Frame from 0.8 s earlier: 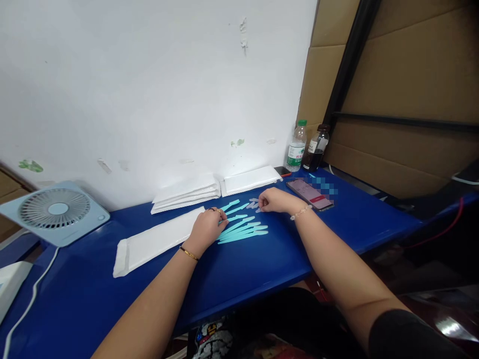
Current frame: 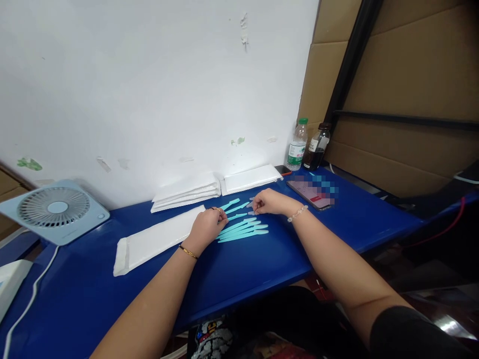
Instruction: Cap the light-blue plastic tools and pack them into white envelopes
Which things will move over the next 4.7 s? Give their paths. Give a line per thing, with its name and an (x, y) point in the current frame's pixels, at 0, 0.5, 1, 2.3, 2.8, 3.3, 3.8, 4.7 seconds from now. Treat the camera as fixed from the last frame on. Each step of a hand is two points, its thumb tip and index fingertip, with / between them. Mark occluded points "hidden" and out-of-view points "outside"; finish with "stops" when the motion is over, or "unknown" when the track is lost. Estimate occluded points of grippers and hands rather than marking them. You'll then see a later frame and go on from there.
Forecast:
clear plastic cap: hidden hidden hidden hidden hidden (255, 199) (251, 198) (242, 197)
left hand: (226, 221)/(224, 222) (226, 220)/(224, 223) (225, 220)/(222, 223) (218, 215)/(217, 220) (219, 216)/(218, 221) (216, 212)/(215, 211) (217, 206)/(218, 212) (222, 206)/(224, 220)
right hand: (257, 213)/(256, 214) (253, 213)/(253, 213) (254, 211)/(254, 212) (258, 206)/(255, 206) (255, 207)/(252, 208) (261, 198)/(254, 196) (255, 198)/(254, 200) (247, 197)/(244, 198)

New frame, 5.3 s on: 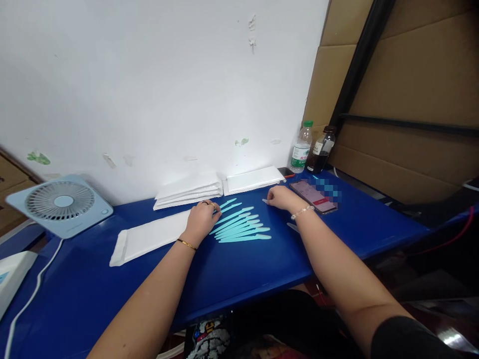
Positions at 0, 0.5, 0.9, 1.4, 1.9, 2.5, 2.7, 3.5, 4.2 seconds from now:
light-blue plastic tool: (224, 208) (234, 208) (235, 208) (235, 209) (236, 214) (236, 214) (236, 214) (236, 214) hidden
light-blue plastic tool: (226, 203) (226, 203) (226, 203) (226, 203) (224, 204) (231, 203) (233, 201) (235, 199) hidden
clear plastic cap: (265, 200) (251, 201) (249, 205) (246, 206) (251, 209) hidden hidden hidden hidden
clear plastic cap: (292, 226) (292, 226) (292, 227) (293, 227) (294, 227) (269, 202) (259, 193) (245, 191) hidden
left hand: (220, 213)/(219, 213) (221, 213)/(220, 215) (224, 213)/(221, 215) (225, 214)/(223, 216) (217, 210)/(216, 208) (222, 207)/(221, 212) (224, 204)/(224, 212) (228, 206)/(229, 217) (237, 229)/(235, 223)
right hand: (268, 204)/(269, 203) (254, 201)/(254, 203) (252, 206)/(251, 207) (250, 208)/(247, 208) (295, 227)/(291, 221) (267, 200)/(267, 201) (258, 188)/(260, 187) (248, 190)/(249, 190) (249, 231)/(242, 218)

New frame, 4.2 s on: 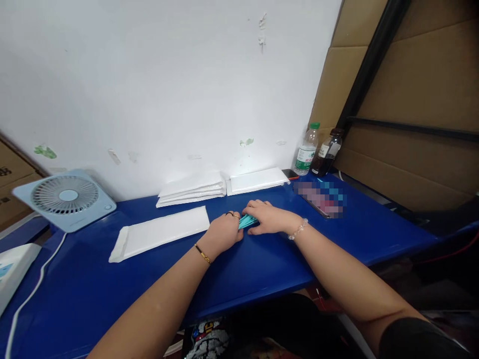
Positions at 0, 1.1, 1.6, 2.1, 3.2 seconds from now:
white padded envelope: (161, 232) (233, 238) (226, 224) (205, 215) (186, 194)
bunch of light-blue plastic tools: (246, 221) (247, 199) (260, 191) (252, 204) (182, 161)
left hand: (239, 229)/(238, 223) (195, 232)/(186, 209) (241, 240)/(241, 211) (216, 226)/(212, 211) (195, 189)/(188, 175)
right hand: (252, 232)/(245, 219) (260, 209)/(256, 209) (272, 200)/(263, 196) (268, 209)/(263, 209) (265, 169)/(256, 166)

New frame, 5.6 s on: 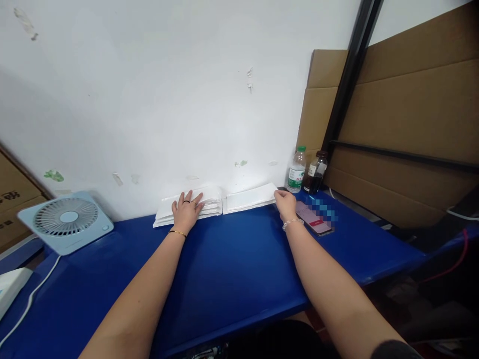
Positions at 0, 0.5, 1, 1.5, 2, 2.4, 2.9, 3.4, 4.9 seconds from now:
white padded envelope: (251, 196) (248, 198) (222, 219) (197, 223) (189, 220) (158, 213) (131, 247) (138, 275) (138, 275)
bunch of light-blue plastic tools: hidden hidden hidden hidden (242, 230) (237, 232) (226, 236) (247, 240) (238, 244)
left hand: (203, 204)/(202, 195) (250, 227)/(230, 186) (216, 239)/(222, 206) (189, 240)/(210, 213) (180, 237)/(205, 209) (168, 225)/(183, 201) (160, 254)/(168, 215) (236, 244)/(232, 225) (238, 268)/(235, 229)
right hand: (275, 192)/(274, 191) (264, 190)/(264, 185) (258, 202)/(260, 194) (249, 205)/(248, 209) (234, 247)/(227, 221) (236, 236)/(232, 229) (246, 228)/(239, 218) (260, 232)/(253, 230) (261, 251)/(247, 227)

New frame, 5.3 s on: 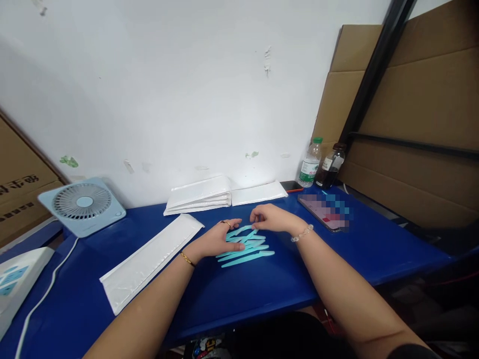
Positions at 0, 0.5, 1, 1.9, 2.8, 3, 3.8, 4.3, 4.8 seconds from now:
light-blue plastic tool: (239, 230) (236, 227) (226, 217) stops
light-blue plastic tool: hidden hidden hidden hidden (242, 239) (241, 237) (232, 225) hidden hidden
light-blue plastic tool: hidden hidden hidden hidden hidden hidden (232, 245) (224, 229) hidden
light-blue plastic tool: hidden hidden hidden hidden hidden (228, 260) (228, 260) (228, 260) (235, 236)
left hand: (243, 245)/(243, 222) (232, 228)/(233, 231) (224, 224)/(225, 218) (229, 232)/(226, 229) (234, 237)/(230, 232) (234, 240)/(229, 241) (227, 247)/(222, 247) (221, 223)/(219, 224) (235, 237)/(231, 241)
right hand: (254, 230)/(252, 225) (249, 225)/(248, 224) (259, 227)/(256, 222) (257, 218)/(256, 219) (261, 236)/(262, 232) (258, 241)/(261, 238) (241, 246)/(242, 243) (258, 220)/(258, 219) (244, 237)/(246, 234)

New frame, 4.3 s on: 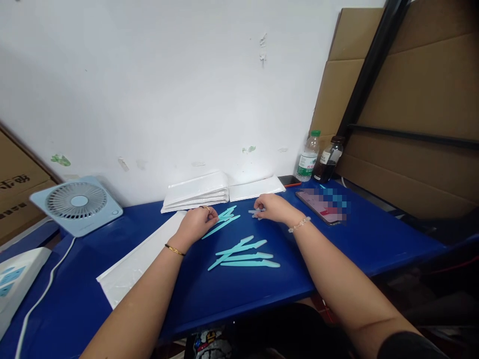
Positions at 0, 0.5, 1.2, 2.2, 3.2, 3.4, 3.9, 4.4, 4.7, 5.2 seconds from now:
light-blue plastic tool: (228, 254) (233, 231) (230, 221) hidden hidden hidden hidden hidden hidden hidden
light-blue plastic tool: (242, 248) (242, 248) (240, 245) (231, 222) hidden hidden hidden hidden hidden hidden
light-blue plastic tool: (245, 257) (245, 257) (245, 257) (241, 235) hidden hidden hidden hidden hidden hidden
light-blue plastic tool: (250, 263) (250, 263) (250, 263) (250, 263) (241, 230) (240, 229) (237, 223) (238, 223) (238, 239) (238, 238)
clear plastic cap: hidden hidden hidden (274, 265) (255, 223) (254, 224) (264, 219) (253, 219) (256, 230) (255, 228)
left hand: (219, 220)/(216, 220) (232, 233)/(228, 237) (239, 243)/(234, 243) (232, 237)/(229, 241) (231, 236)/(230, 240) (232, 233)/(230, 237) (225, 228)/(223, 231) (228, 230)/(226, 234) (232, 237)/(229, 237) (222, 230)/(222, 233)
right hand: (255, 216)/(256, 214) (242, 232)/(243, 230) (254, 247)/(255, 240) (254, 225)/(254, 224) (255, 223)/(255, 224) (256, 227)/(256, 228) (264, 218)/(263, 218) (259, 222)/(257, 223) (262, 226)/(261, 227) (265, 224)/(262, 224)

